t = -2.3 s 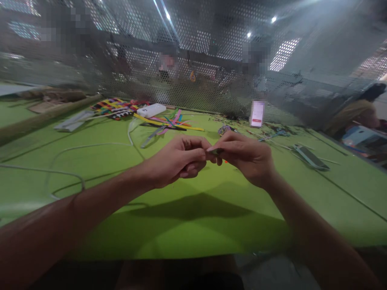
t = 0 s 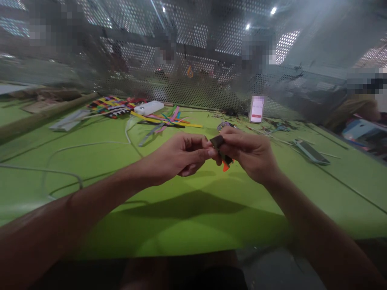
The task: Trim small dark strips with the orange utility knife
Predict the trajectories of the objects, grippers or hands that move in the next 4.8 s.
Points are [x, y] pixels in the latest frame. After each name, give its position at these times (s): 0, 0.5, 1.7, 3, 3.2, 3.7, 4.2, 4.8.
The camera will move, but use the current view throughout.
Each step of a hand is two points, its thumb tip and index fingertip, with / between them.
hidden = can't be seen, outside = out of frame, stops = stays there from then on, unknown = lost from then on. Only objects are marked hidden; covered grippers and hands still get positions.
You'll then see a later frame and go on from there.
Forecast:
orange utility knife: [223, 155] [223, 155] [224, 154] [231, 145] [234, 149] [242, 147] [255, 150] [225, 165]
thin dark strip: [215, 151] [215, 151] [212, 146] [203, 149] [198, 152] [192, 147] [189, 155] [192, 159]
left hand: [225, 159]/[209, 159] [225, 160]/[210, 160] [217, 153]/[209, 159] [202, 148]/[202, 153] [195, 151]/[196, 154] [191, 149]/[192, 151] [189, 160]/[191, 163] [190, 158]/[188, 160]
right hand: [219, 149]/[212, 155] [219, 149]/[210, 152] [219, 144]/[211, 147] [215, 147]/[222, 150] [223, 154]/[230, 156] [229, 147]/[234, 149] [230, 139]/[221, 143] [197, 164]/[198, 164]

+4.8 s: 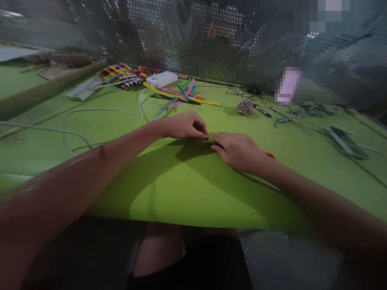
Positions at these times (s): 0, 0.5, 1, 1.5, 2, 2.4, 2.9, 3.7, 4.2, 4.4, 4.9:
orange utility knife: [243, 149] [244, 154] [239, 156] [241, 154] [245, 155] [245, 155] [247, 155] [237, 151] [244, 135] [254, 140] [254, 140]
thin dark strip: [207, 139] [210, 139] [210, 140] [209, 143] [209, 142] [209, 143] [209, 141] [208, 140] [202, 128] [205, 132] [221, 133]
left hand: [206, 138]/[203, 140] [209, 139]/[206, 139] [208, 139]/[205, 140] [207, 139]/[205, 141] [206, 139]/[205, 140] [206, 138]/[206, 141] [206, 138]/[206, 140] [205, 138]/[206, 139] [214, 134]/[210, 135] [223, 139]/[216, 138] [228, 138]/[220, 139]
right hand: [213, 146]/[213, 146] [215, 147]/[215, 148] [217, 149]/[217, 153] [215, 150]/[214, 150] [216, 149]/[215, 144] [216, 149]/[214, 146] [213, 149]/[214, 147] [215, 150]/[217, 143] [232, 139]/[229, 135] [231, 135]/[228, 133] [225, 135]/[224, 139]

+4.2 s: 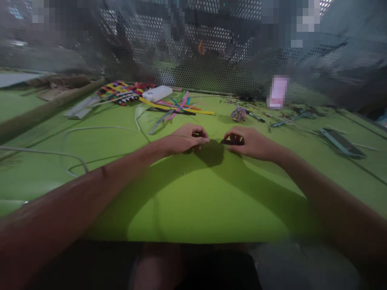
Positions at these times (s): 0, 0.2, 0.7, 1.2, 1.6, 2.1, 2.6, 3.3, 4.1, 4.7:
orange utility knife: [239, 143] [249, 147] stops
thin dark strip: [198, 138] [201, 142] [216, 143] [224, 139] [224, 139] [220, 140] [221, 142] [214, 137] [212, 135] [222, 144]
left hand: [210, 143]/[207, 144] [219, 148]/[212, 147] [224, 147]/[215, 148] [225, 139]/[225, 138] [225, 140]/[224, 142] [220, 140]/[221, 141] [220, 140]/[219, 144] [202, 129]/[203, 132] [200, 133]/[202, 137] [211, 149]/[209, 155]
right hand: [229, 147]/[225, 143] [227, 143]/[224, 141] [220, 144]/[219, 148] [221, 137]/[229, 146] [219, 141]/[228, 150] [216, 138]/[228, 148] [217, 138]/[228, 148] [229, 144]/[234, 148] [235, 134]/[240, 134] [235, 128]/[239, 128]

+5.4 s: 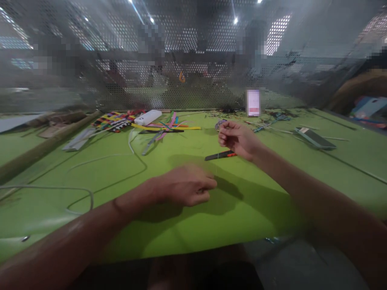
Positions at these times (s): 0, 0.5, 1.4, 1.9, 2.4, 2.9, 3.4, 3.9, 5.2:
orange utility knife: [227, 155] [227, 155] [227, 155] [227, 155] [227, 155] [227, 155] [227, 155] [231, 153] [248, 135]
thin dark strip: [216, 164] [223, 145] hidden hidden [215, 145] [213, 140] [206, 146] [200, 140] hidden
left hand: [205, 191]/[199, 190] [203, 170]/[195, 175] [223, 126]/[217, 126] [214, 122]/[212, 119] [219, 147]/[214, 149] [215, 151]/[209, 151] [213, 150]/[209, 148] [206, 138]/[201, 137] [211, 134]/[216, 149]
right hand: [220, 132]/[225, 130] [239, 118]/[244, 118] [248, 120]/[250, 121] [236, 118]/[238, 120] [215, 138]/[217, 140] [227, 123]/[227, 126] [221, 127]/[223, 127] [230, 154]/[230, 152] [232, 145]/[235, 143]

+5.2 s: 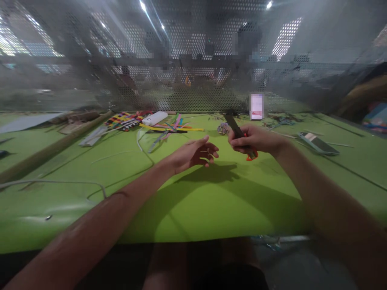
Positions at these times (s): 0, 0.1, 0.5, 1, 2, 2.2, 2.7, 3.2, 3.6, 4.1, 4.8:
orange utility knife: [241, 136] [241, 139] [240, 146] [238, 148] [223, 146] stops
thin dark strip: hidden hidden [222, 165] [224, 165] [214, 152] [214, 152] hidden hidden hidden hidden hidden
left hand: [211, 135]/[216, 150] [212, 134]/[217, 153] [223, 164]/[222, 167] [224, 167]/[220, 168] [218, 146]/[214, 150] [218, 145]/[213, 150] [218, 149]/[213, 151] [217, 150]/[213, 150] [219, 150]/[214, 150] stops
right hand: [230, 146]/[234, 145] [233, 152]/[237, 151] [235, 162]/[238, 160] [231, 160]/[236, 159] [215, 142]/[223, 151] [215, 144]/[222, 152] [213, 145]/[222, 153] [214, 143]/[221, 152] [214, 143]/[218, 151] [215, 144]/[220, 152] [217, 145]/[221, 151]

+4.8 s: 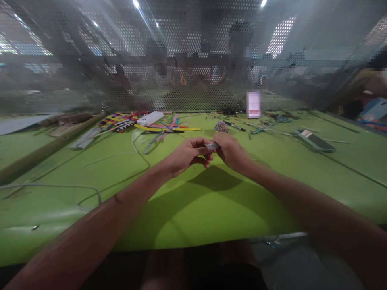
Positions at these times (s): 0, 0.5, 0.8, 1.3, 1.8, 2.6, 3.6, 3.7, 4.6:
orange utility knife: [217, 147] [216, 147] [216, 147] [215, 146] [215, 147] [215, 147] [227, 133] [224, 138] [232, 131]
left hand: [219, 150]/[213, 150] [217, 152]/[213, 152] [217, 152]/[214, 153] [221, 155]/[215, 155] [219, 155]/[216, 157] [219, 156]/[215, 157] [214, 153]/[212, 155] [215, 153]/[212, 156] [212, 159]/[212, 160]
right hand: [215, 145]/[219, 151] [214, 146]/[219, 152] [213, 147]/[219, 152] [212, 147]/[218, 154] [212, 148]/[217, 156] [212, 148]/[218, 153] [213, 133]/[218, 140] [210, 139]/[217, 141] [222, 130]/[227, 134]

